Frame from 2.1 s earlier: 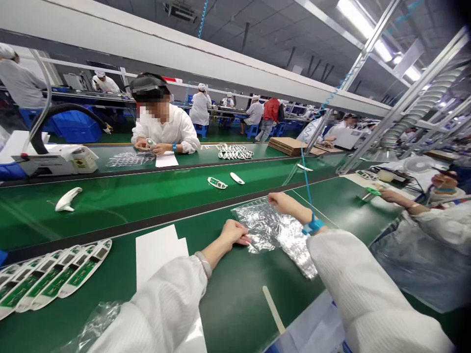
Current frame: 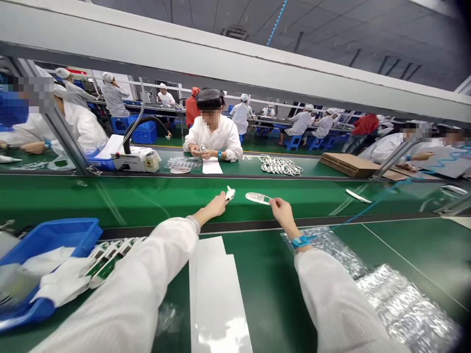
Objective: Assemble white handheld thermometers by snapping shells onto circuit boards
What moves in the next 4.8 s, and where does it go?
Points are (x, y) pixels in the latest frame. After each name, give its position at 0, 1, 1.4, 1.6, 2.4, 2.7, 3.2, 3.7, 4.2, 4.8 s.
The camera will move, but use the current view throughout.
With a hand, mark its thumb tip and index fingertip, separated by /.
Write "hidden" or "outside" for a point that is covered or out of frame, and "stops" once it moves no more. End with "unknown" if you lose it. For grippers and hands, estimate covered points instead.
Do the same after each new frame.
right hand: (271, 201)/(270, 206) (150, 339)/(150, 335) outside unknown

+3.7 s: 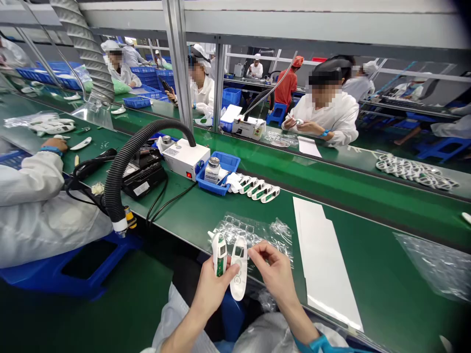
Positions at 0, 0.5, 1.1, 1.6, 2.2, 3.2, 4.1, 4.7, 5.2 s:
white thermometer body with green circuit board: (219, 255) (223, 257) (217, 259) (148, 264) (127, 262) (136, 280) (161, 282) (189, 278) (221, 284)
white thermometer front shell: (238, 269) (242, 272) (235, 272) (182, 264) (143, 255) (171, 275) (193, 281) (194, 278) (226, 287)
left hand: (239, 263)/(233, 264) (243, 267)/(236, 268) (235, 267)/(229, 270) (140, 259)/(159, 264) (116, 248)/(141, 250) (128, 263)/(146, 266) (161, 266)/(171, 263) (198, 268)/(197, 258) (234, 278)/(238, 275)
right hand: (251, 249)/(252, 257) (249, 250)/(250, 260) (237, 254)/(248, 258) (176, 257)/(176, 256) (139, 240)/(139, 253) (173, 262)/(163, 271) (201, 269)/(185, 277) (194, 286)/(190, 269) (237, 281)/(233, 266)

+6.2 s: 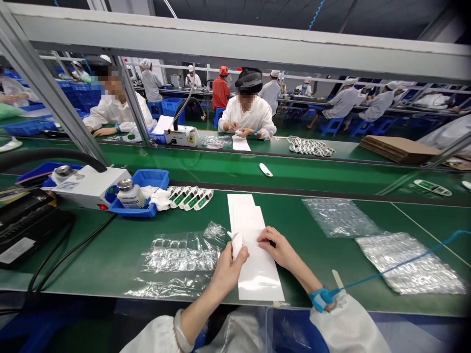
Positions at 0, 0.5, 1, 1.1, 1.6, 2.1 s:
white thermometer body with green circuit board: (236, 247) (237, 250) (219, 266) (217, 267) (216, 270) (214, 271)
white thermometer front shell: (238, 249) (240, 252) (221, 268) (218, 269) (217, 271) (215, 272)
left hand: (247, 247)/(245, 250) (240, 241)/(246, 254) (212, 243)/(229, 265) (210, 244)/(228, 265) (210, 246)/(229, 269) (207, 247)/(227, 270)
right hand: (260, 241)/(259, 244) (267, 234)/(269, 241) (226, 248)/(229, 257) (224, 248)/(227, 257) (222, 249)/(225, 258) (220, 249)/(223, 257)

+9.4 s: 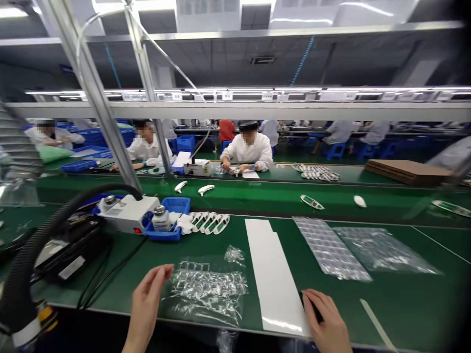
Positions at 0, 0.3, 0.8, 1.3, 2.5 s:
white thermometer body with green circuit board: (312, 202) (312, 202) (312, 202) (252, 235) (204, 309)
left hand: (167, 268)/(171, 265) (210, 251)/(213, 257) unknown
right hand: (306, 302)/(302, 295) (305, 291)/(299, 283) (305, 201)/(304, 199) (264, 226)/(260, 231) (216, 310)/(218, 323)

